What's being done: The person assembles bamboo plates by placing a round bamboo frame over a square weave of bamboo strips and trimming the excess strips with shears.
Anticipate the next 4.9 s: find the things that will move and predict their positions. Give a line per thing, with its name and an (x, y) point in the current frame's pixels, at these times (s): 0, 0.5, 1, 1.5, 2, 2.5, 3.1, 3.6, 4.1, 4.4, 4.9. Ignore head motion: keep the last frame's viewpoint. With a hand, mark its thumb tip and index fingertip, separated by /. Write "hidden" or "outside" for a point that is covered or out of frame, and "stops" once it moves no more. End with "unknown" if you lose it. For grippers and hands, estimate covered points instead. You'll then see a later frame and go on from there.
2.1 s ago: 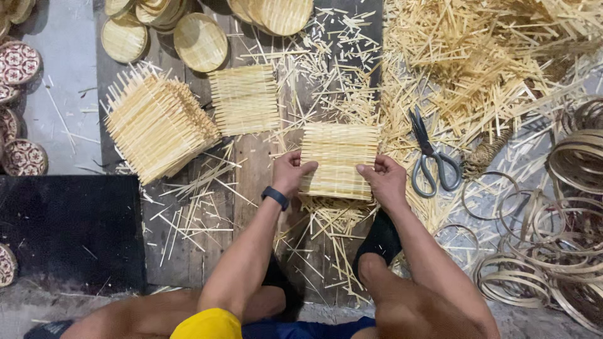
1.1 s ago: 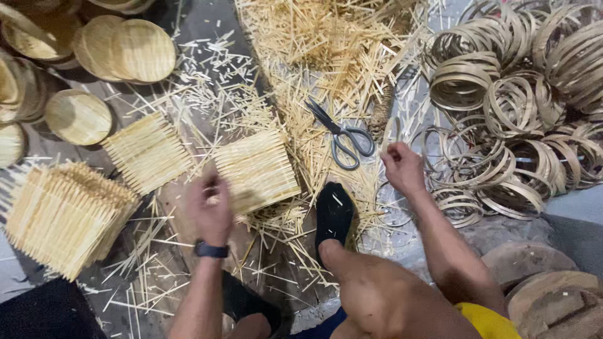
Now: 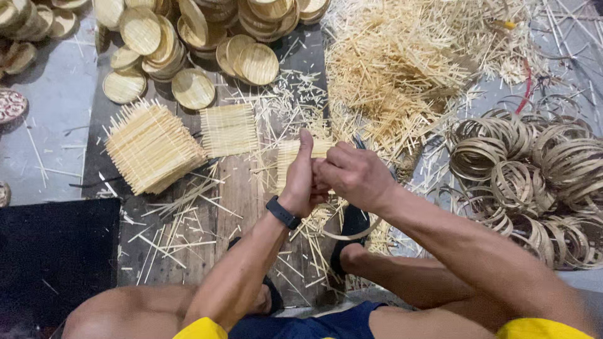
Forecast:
round bamboo frame: (351, 207) (320, 163) (307, 171) (304, 172) (298, 173) (295, 172) (296, 173) (296, 174) (302, 171) (298, 172) (297, 176)
left hand: (299, 132)/(308, 174) (279, 135)/(296, 149) (280, 140)/(284, 149) (277, 141)/(279, 153) (277, 170)/(273, 164) (275, 170)/(270, 167) (276, 171)/(271, 169) (277, 165)/(272, 168) (300, 147)/(299, 147) (296, 146)/(292, 149) (295, 151)/(293, 157)
right hand: (320, 170)/(327, 171) (316, 178)/(320, 181) (328, 133)/(324, 154) (329, 140)/(323, 154) (319, 168)/(320, 166) (316, 164)/(319, 162) (317, 166)/(319, 164) (317, 167)/(320, 165) (297, 189)/(296, 202) (306, 176)/(308, 184) (313, 161)/(315, 167)

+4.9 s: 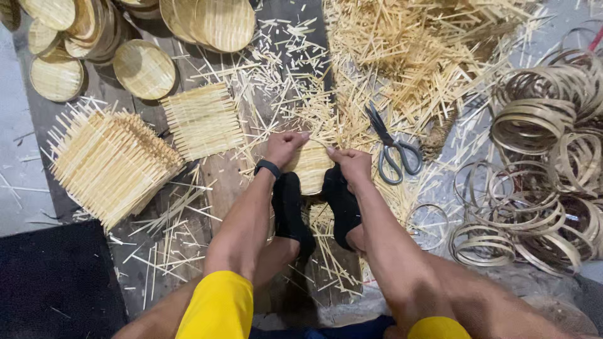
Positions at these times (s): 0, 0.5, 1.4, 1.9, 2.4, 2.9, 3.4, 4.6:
square bamboo weave: (311, 165) (312, 170) (302, 146) (303, 147) (300, 146) (304, 147) (312, 148) (314, 158)
metal shears: (389, 144) (389, 144) (381, 152) (368, 174) (370, 179) (366, 182) (366, 169) (354, 170)
round wooden mold with handle: hidden hidden (302, 165) (304, 166) (305, 167) (306, 169) (314, 169) (313, 181)
left hand: (306, 137)/(303, 142) (311, 151)/(306, 135) (312, 175)/(297, 149) (319, 178)/(288, 151) (309, 186)/(299, 155) (317, 183)/(289, 155) (324, 181)/(300, 155) (316, 197)/(322, 166)
right hand: (328, 151)/(332, 157) (385, 119)/(387, 125) (382, 177)/(386, 173) (343, 192)/(350, 191) (354, 193)/(361, 196) (361, 194)/(376, 197) (373, 178)/(384, 169) (368, 177)/(377, 168)

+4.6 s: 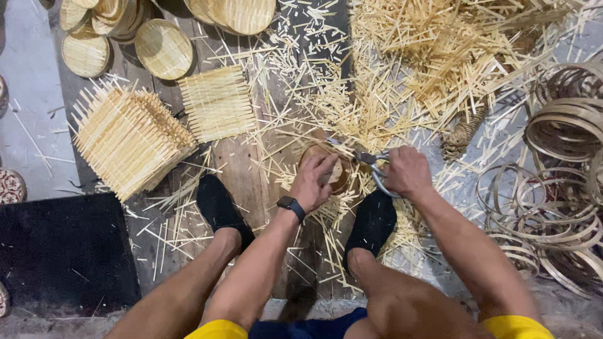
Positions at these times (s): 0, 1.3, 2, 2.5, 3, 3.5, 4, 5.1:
square bamboo weave: (322, 148) (317, 143) (321, 147) (323, 148) (323, 148) (334, 162) (326, 169) (331, 161)
round bamboo frame: hidden hidden hidden hidden (321, 165) (333, 171) (327, 173) (330, 166)
metal shears: (371, 160) (371, 160) (377, 159) (378, 154) (396, 150) (407, 142) stops
round wooden mold with handle: (326, 169) (322, 165) (323, 165) (325, 168) (321, 166) (333, 181) (328, 171) (337, 176)
left hand: (327, 186)/(336, 154) (329, 177)/(310, 146) (330, 182)/(323, 151) (331, 186)/(335, 157) (320, 170)/(315, 149) (321, 165)/(323, 156) (301, 159)/(307, 157) (320, 160)/(323, 151)
right hand: (387, 168)/(398, 159) (376, 175)/(396, 161) (384, 169)/(399, 163) (385, 166)/(402, 161) (396, 162)/(408, 160) (352, 176)/(352, 163) (351, 177)/(351, 181) (339, 181)/(343, 171)

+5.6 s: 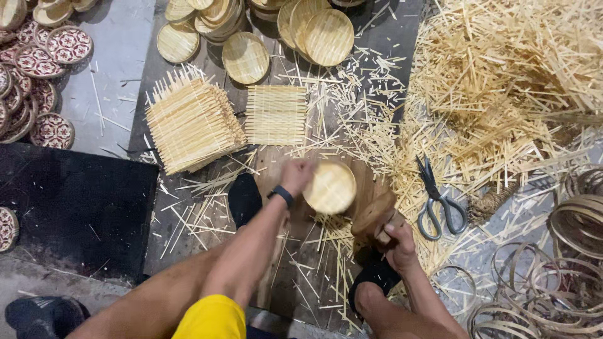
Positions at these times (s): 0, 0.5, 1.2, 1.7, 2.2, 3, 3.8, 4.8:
square bamboo weave: (276, 115) (276, 115) (276, 115) (282, 110) (364, 188) (354, 193) (364, 201) (364, 201)
round bamboo frame: (452, 290) (452, 290) (452, 290) (452, 290) (452, 290) (452, 290) (487, 299) outside
round wooden mold with handle: (376, 218) (371, 221) (352, 199) (351, 199) hidden hidden hidden hidden
left hand: (315, 163)/(315, 171) (318, 149)/(324, 165) (318, 166)/(311, 149) (279, 144)/(279, 131) (347, 212)/(355, 208) (330, 189)/(325, 183) (319, 177)/(309, 165) (392, 200)/(392, 252)
right hand: (390, 226)/(383, 221) (381, 227)/(372, 219) (369, 208)/(365, 208) (376, 220)/(369, 220) (394, 203)/(386, 202) (373, 202)/(384, 194) (502, 283)/(504, 284) (395, 263)/(394, 248)

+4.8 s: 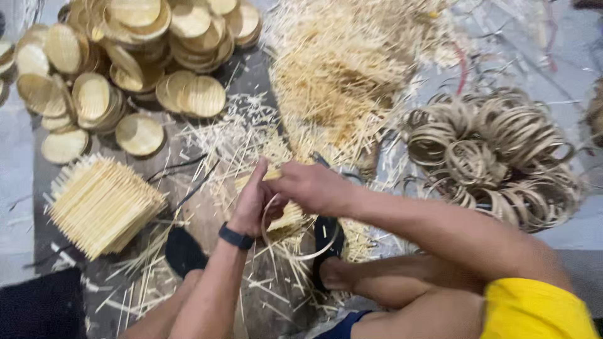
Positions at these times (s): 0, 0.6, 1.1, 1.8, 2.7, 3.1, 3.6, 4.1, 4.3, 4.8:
square bamboo weave: (280, 202) (280, 202) (280, 202) (280, 202) (280, 202) (280, 202) (280, 202) (271, 186) (276, 192) (269, 193)
round bamboo frame: (300, 224) (285, 223) (258, 184) (256, 184) (263, 193) stops
left hand: (260, 159)/(280, 193) (245, 169)/(254, 194) (233, 163)/(234, 171) (230, 180)/(230, 182) (245, 200)/(239, 197) (247, 203)/(241, 202) (246, 193)/(241, 194) (265, 174)/(262, 165) (267, 172)/(266, 171) (264, 172)/(262, 174)
right hand: (283, 196)/(277, 187) (261, 194)/(265, 184) (286, 154)/(276, 171) (283, 178)/(284, 174) (285, 184)/(286, 179) (285, 183)/(287, 179) (286, 185)/(289, 181) (273, 209)/(275, 221) (274, 214)/(278, 224) (280, 181)/(284, 184)

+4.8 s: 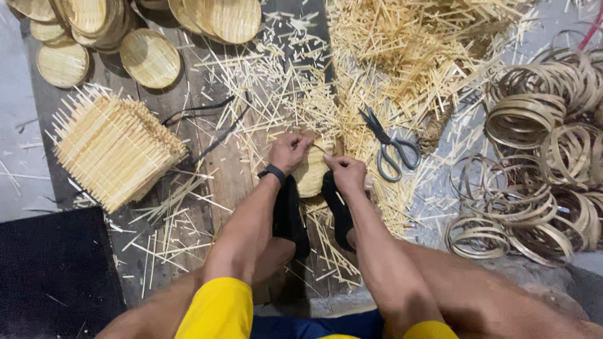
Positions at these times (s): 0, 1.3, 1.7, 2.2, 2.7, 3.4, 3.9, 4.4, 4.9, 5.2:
square bamboo weave: (310, 168) (294, 144) (301, 143) (299, 146) (307, 150) (306, 153) (304, 153) (303, 153) (303, 154) (306, 157)
metal shears: (387, 143) (376, 154) (364, 171) (356, 161) (351, 160) (350, 160) (347, 159) (352, 160) (355, 158) (350, 159)
round wooden mold with handle: hidden (305, 164) (307, 160) (308, 162) (318, 164) (314, 167) stops
left hand: (309, 141)/(305, 142) (317, 174)/(299, 146) (323, 175)/(294, 140) (319, 171)/(302, 142) (317, 177)/(313, 150) (328, 179)/(327, 154) (321, 181)/(326, 154) (312, 180)/(312, 149) (323, 182)/(321, 160) (315, 191)/(325, 172)
right hand: (325, 156)/(329, 160) (382, 181)/(388, 171) (362, 181)/(378, 176) (362, 171)/(376, 160) (359, 170)/(374, 160) (361, 170)/(376, 157) (357, 169)/(369, 159) (364, 168)/(373, 160) (361, 168)/(377, 158) (363, 165)/(371, 160)

